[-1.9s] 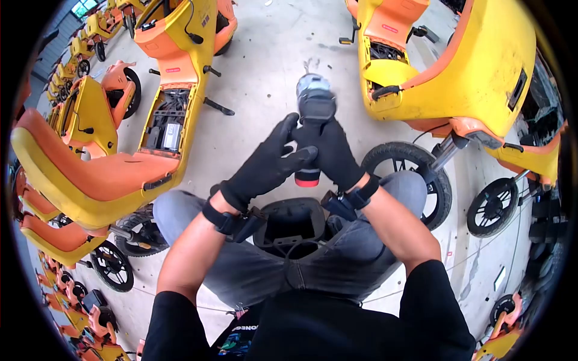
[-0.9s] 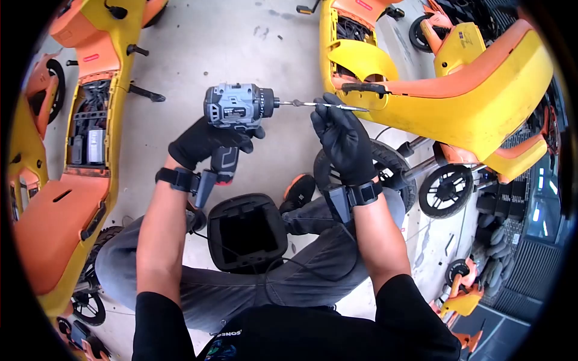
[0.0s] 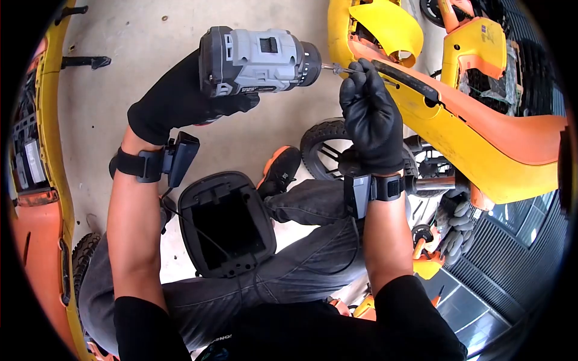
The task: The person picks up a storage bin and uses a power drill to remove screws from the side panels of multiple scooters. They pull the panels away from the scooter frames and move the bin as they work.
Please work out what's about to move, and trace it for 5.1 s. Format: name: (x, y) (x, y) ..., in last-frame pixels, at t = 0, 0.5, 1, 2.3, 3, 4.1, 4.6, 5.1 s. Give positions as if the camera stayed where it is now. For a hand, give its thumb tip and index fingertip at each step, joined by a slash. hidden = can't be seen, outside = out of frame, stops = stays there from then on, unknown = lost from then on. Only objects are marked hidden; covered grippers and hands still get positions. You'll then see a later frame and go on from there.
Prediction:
grey cordless power drill: (253, 70) (255, 69) (254, 65) (253, 62) (261, 58) (219, 68) (207, 73) (228, 85)
left hand: (248, 98)/(250, 67) (254, 104)/(258, 67) (259, 103)/(271, 79) (258, 96)/(268, 70) (266, 94)/(275, 61) (232, 95)/(234, 75) (224, 101)/(226, 82) (237, 116)/(242, 92)
right hand: (380, 80)/(364, 62) (382, 80)/(366, 64) (363, 126)/(365, 114) (390, 121)/(395, 116) (391, 122)/(395, 118) (391, 121)/(392, 119) (404, 121)/(397, 114) (348, 116)/(341, 103)

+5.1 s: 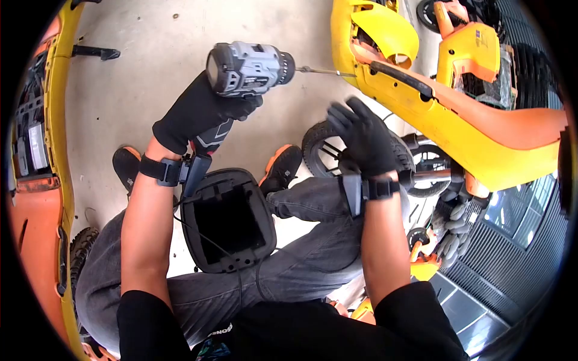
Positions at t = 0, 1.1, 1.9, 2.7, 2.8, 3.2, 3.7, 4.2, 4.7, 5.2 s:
grey cordless power drill: (244, 77) (243, 76) (242, 73) (245, 57) (246, 54) (244, 71) (244, 63) (240, 66) (236, 68) (242, 83)
left hand: (252, 105)/(256, 84) (249, 98)/(258, 76) (246, 93)/(248, 74) (254, 77)/(261, 68) (255, 73)/(262, 66) (254, 83)/(266, 78) (256, 81)/(262, 74) (253, 84)/(256, 80) (250, 84)/(260, 72) (254, 102)/(261, 85)
right hand: (350, 112)/(343, 100) (348, 66)/(336, 58) (347, 67)/(336, 57) (347, 65)/(339, 59) (347, 66)/(338, 59) (346, 68)/(337, 63) (303, 143)/(301, 133) (311, 123)/(308, 115) (364, 108)/(364, 108) (378, 105)/(377, 99)

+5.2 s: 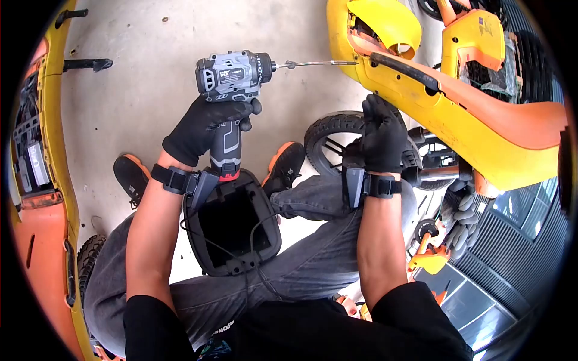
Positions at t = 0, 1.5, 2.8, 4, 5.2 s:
grey cordless power drill: (231, 86) (280, 171) (283, 178) (255, 171) (231, 169)
yellow scooter fairing panel: (472, 143) (472, 143) (472, 143) (491, 142) (488, 162)
left hand: (245, 105)/(253, 86) (297, 172)/(304, 164) (302, 182)/(306, 171) (275, 171)/(277, 157) (253, 165)/(252, 152)
right hand: (380, 100)/(379, 93) (358, 98)/(348, 92) (355, 111)/(350, 102) (394, 104)/(397, 93) (381, 132)/(388, 124)

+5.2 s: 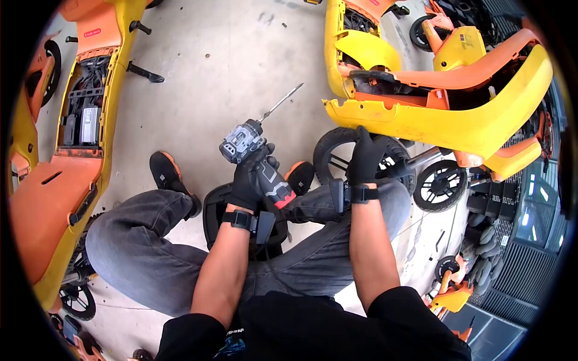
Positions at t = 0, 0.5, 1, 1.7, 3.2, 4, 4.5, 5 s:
grey cordless power drill: (247, 150) (248, 150) (247, 150) (224, 150) (195, 182) (207, 166) (229, 92) (211, 64)
yellow scooter fairing panel: (461, 128) (467, 138) (473, 107) stops
left hand: (263, 147)/(264, 140) (265, 148)/(266, 141) (264, 149)/(265, 142) (239, 148)/(247, 145) (210, 179)/(224, 172) (217, 192)/(236, 193) (100, 353)/(89, 335) outside
right hand: (361, 126)/(368, 121) (363, 141)/(368, 137) (350, 160)/(357, 159) (297, 100)/(299, 97) (247, 171)/(239, 164) (234, 196)/(225, 177) (218, 132)/(196, 112) (235, 100)/(207, 93)

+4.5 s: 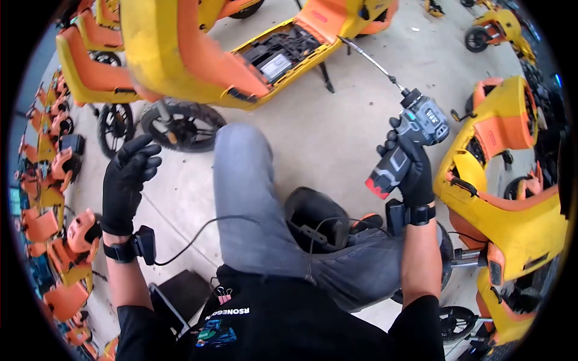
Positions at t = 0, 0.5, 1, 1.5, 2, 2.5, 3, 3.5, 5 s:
grey cordless power drill: (419, 126) (408, 110) (417, 119) (465, 143) (458, 139) (450, 138) (437, 137) (410, 150) (414, 130)
left hand: (140, 150)/(149, 137) (164, 330)/(164, 329) (183, 252)/(179, 246) (215, 254)/(216, 254) (230, 232)/(233, 234) (232, 234)/(234, 236) (217, 146)/(217, 137) (394, 165)/(402, 133) (333, 222)/(338, 212)
right hand: (404, 138)/(395, 123) (405, 136)/(392, 122) (395, 131)/(392, 117) (431, 143)/(436, 131) (427, 145)/(427, 121) (417, 146)/(416, 123) (407, 147)/(407, 118) (381, 172)/(383, 142) (390, 143)/(389, 123)

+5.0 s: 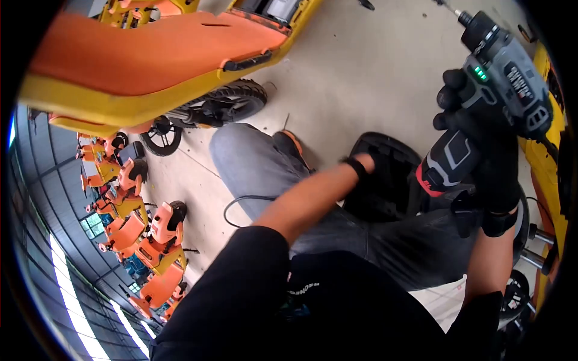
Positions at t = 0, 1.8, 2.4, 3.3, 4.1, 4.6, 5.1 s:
grey cordless power drill: (501, 90) (395, 154) (337, 157) (328, 141) (328, 142) (335, 136) (338, 131)
black plastic storage bin: (384, 178) (330, 224) stops
left hand: (399, 183)/(405, 166) (319, 109)/(333, 102) (269, 90)/(278, 86) (272, 78)/(282, 73) (275, 91)/(283, 83) (234, 72)/(257, 69) (232, 64)/(264, 62)
right hand: (462, 115)/(456, 69) (370, 181)/(370, 154) (317, 176)/(316, 156) (306, 150)/(303, 137) (307, 150)/(305, 138) (316, 148)/(310, 136) (318, 143)/(315, 134)

